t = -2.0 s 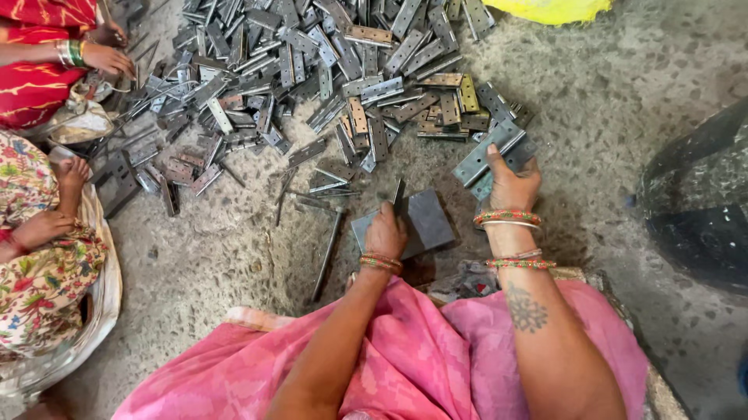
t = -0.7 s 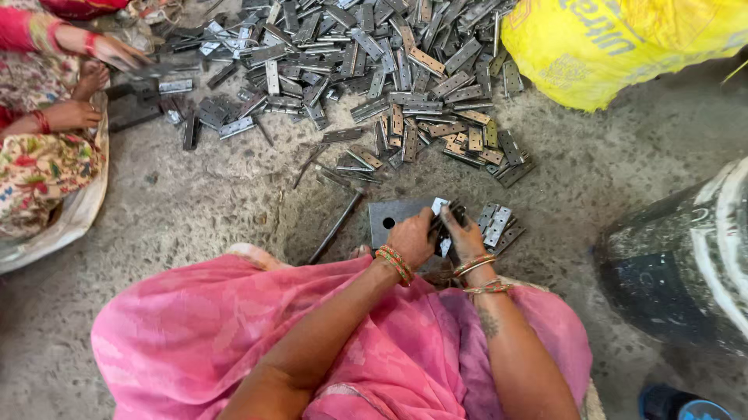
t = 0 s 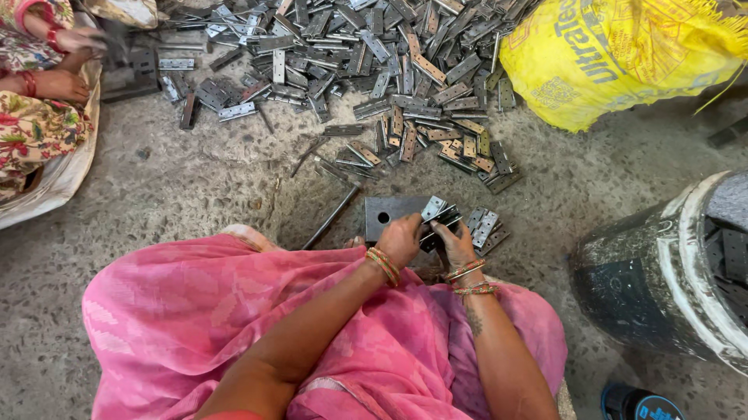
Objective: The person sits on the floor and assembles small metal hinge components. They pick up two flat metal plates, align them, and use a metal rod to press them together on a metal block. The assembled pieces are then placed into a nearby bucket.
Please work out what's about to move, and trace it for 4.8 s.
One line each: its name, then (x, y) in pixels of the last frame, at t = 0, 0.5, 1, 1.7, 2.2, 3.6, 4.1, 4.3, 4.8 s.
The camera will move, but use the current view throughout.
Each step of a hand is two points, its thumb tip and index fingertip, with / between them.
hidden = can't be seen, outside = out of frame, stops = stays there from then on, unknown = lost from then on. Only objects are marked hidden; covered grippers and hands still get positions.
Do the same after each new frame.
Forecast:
stack of steel hinges: (484, 229) (484, 229) (484, 229) (484, 229) (484, 229) (484, 229) (457, 194) (428, 210) (430, 215)
grey steel hinge: (438, 218) (430, 220) (439, 208) (485, 216) hidden hidden hidden hidden hidden
dark steel hinge: hidden hidden hidden (405, 208) (447, 192) (465, 195) hidden hidden hidden
left hand: (422, 226)/(418, 224) (425, 221)/(422, 221) (419, 203)/(424, 204) (400, 207)/(403, 215) (400, 175)/(402, 189) (436, 177)/(440, 163) (359, 202)/(358, 196) (315, 219)/(314, 214) (324, 234)/(323, 226)
right hand: (435, 222)/(434, 217) (438, 225)/(439, 217) (470, 211)/(445, 209) (492, 218)/(500, 214) (448, 189)/(454, 187) (478, 187)/(469, 186) (457, 190)/(461, 187) (421, 207)/(433, 196) (423, 215)/(434, 202)

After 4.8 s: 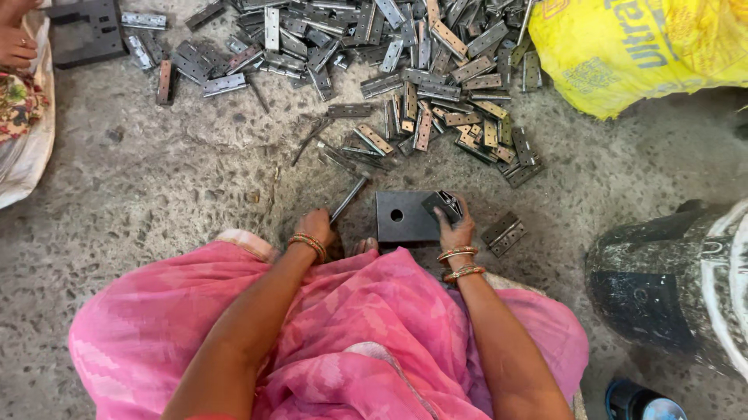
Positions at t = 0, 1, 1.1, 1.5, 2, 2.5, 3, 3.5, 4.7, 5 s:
metal rod: (346, 203) (429, 200) (459, 172) (409, 202) (439, 212) (450, 212) (463, 186) (457, 168) (331, 205) (329, 206)
stack of steel hinges: (443, 208) (443, 212) (441, 211) (443, 211) (441, 210) (440, 207) (445, 210) (443, 209) outside outside
left hand: (326, 222)/(325, 213) (406, 222)/(404, 211) (419, 210)/(420, 189) (394, 215)/(392, 207) (414, 229)/(419, 213) (418, 234)/(430, 209) (419, 217)/(428, 194) (420, 207)/(424, 186) (304, 217)/(306, 213) (305, 212)/(307, 213)
right hand: (435, 207)/(447, 193) (433, 207)/(447, 193) (431, 210)/(444, 198) (433, 206)/(444, 195) (435, 210)/(446, 197) (436, 209)/(447, 198) (432, 204)/(442, 192) (433, 207)/(444, 194) outside (606, 213)/(597, 203)

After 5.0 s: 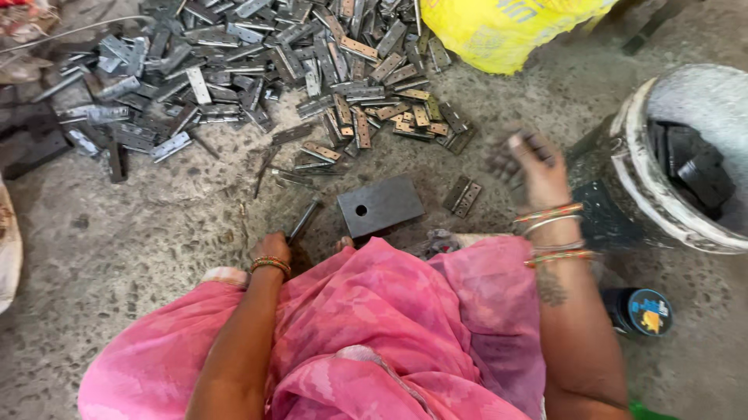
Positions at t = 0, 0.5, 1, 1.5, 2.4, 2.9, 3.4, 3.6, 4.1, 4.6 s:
metal rod: (300, 224) (302, 219) (285, 249) stops
steel butt hinge: hidden hidden (338, 113) (340, 113) (429, 183) (408, 158) (387, 178) (392, 166) (387, 177) (321, 171)
left hand: (281, 237)/(283, 239) (311, 230)/(309, 222) (367, 163)/(354, 147) (354, 151)/(354, 134) (413, 216)/(412, 190) (311, 212)/(304, 191) (332, 200)/(323, 185) (327, 199)/(320, 185) (332, 200)/(323, 185) (320, 194)/(311, 173)
right hand: (526, 144)/(518, 139) (469, 168)/(471, 167) (454, 169)/(454, 167) (441, 171)/(439, 167) (420, 172)/(428, 176) (402, 158)/(403, 138) (387, 174)/(384, 159) (396, 162)/(392, 154) (393, 177)/(394, 172) (313, 168)/(320, 162)

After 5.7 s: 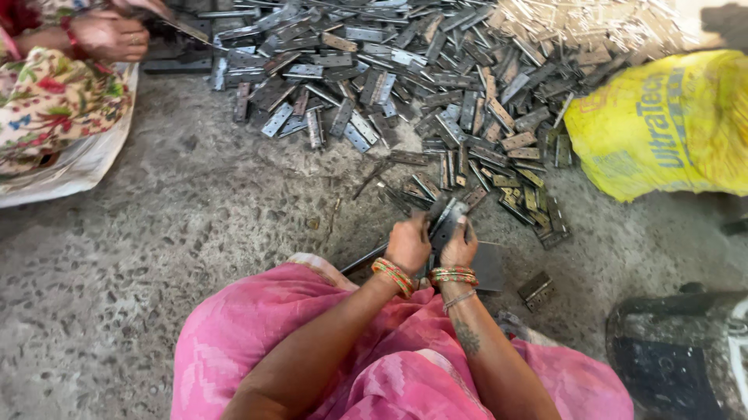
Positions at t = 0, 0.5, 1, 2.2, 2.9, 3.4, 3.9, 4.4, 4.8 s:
steel butt hinge: (445, 222) (446, 244) (483, 272) (483, 272) hidden hidden hidden hidden hidden
silver steel hinge: hidden hidden hidden (474, 219) (438, 259) (453, 247) (494, 217) (485, 220) (471, 229)
left hand: (429, 224)/(429, 214) (412, 237)/(414, 231) (423, 245)/(419, 236) (431, 238)/(427, 231) (432, 229)/(427, 223) (434, 224)/(430, 218) stops
right hand: (466, 208)/(453, 205) (463, 215)/(453, 219) (502, 242)/(513, 234) (478, 196)/(478, 205) (441, 247)/(454, 223) (458, 237)/(462, 223) (484, 219)/(494, 203) (484, 220)/(486, 217) (472, 230)/(479, 226)

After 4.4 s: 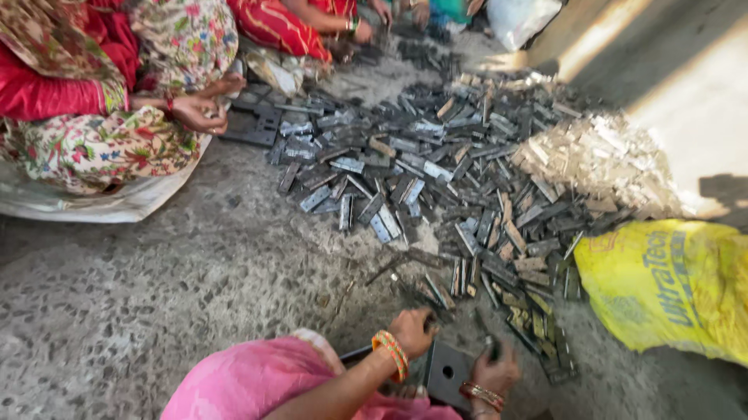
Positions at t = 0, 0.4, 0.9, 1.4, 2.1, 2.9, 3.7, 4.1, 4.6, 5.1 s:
silver steel hinge: (487, 338) (472, 345) (463, 353) (450, 325) (467, 355) (445, 362) (486, 395) hidden hidden hidden
left hand: (437, 329)/(432, 321) (437, 329)/(433, 320) (437, 331)/(432, 321) (439, 346)/(436, 324) (449, 374)/(462, 354) (422, 360)/(431, 356) (416, 360)/(418, 355) (417, 362)/(417, 354) (431, 357)/(432, 347) (435, 352)/(435, 344)
right hand: (487, 338)/(489, 335) (472, 346)/(481, 343) (462, 354)/(464, 355) (446, 327)/(449, 326) (479, 350)/(472, 341) (453, 351)/(453, 342) (494, 374)/(503, 370) (473, 339)/(481, 331) (427, 303)/(436, 282) (436, 312)/(430, 285)

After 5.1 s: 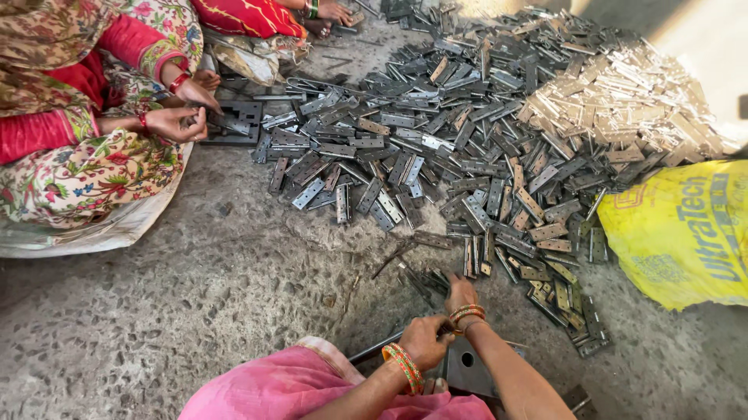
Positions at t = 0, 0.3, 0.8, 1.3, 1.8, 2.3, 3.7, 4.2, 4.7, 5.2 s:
dark folded hinge plates: (437, 283) (449, 304) (469, 325) (477, 333) (468, 340) (467, 336) (461, 326) (460, 329) (465, 325) (468, 333)
left hand: (452, 337)/(452, 327) (447, 324)/(445, 315) (456, 330)/(453, 324) (466, 338)/(465, 334) (465, 348)/(464, 339) (463, 346)/(459, 334) (439, 345)/(443, 334) (439, 345)/(442, 333) (441, 332)/(445, 325) (438, 347)/(445, 334)
right hand: (451, 292)/(442, 265) (449, 279)/(457, 271) (475, 305)/(471, 300) (491, 317)/(481, 311) (486, 319)/(469, 309) (487, 320)/(470, 312) (470, 324)/(470, 312) (472, 330)/(474, 317) (464, 324)/(467, 316) (461, 331)/(470, 322)

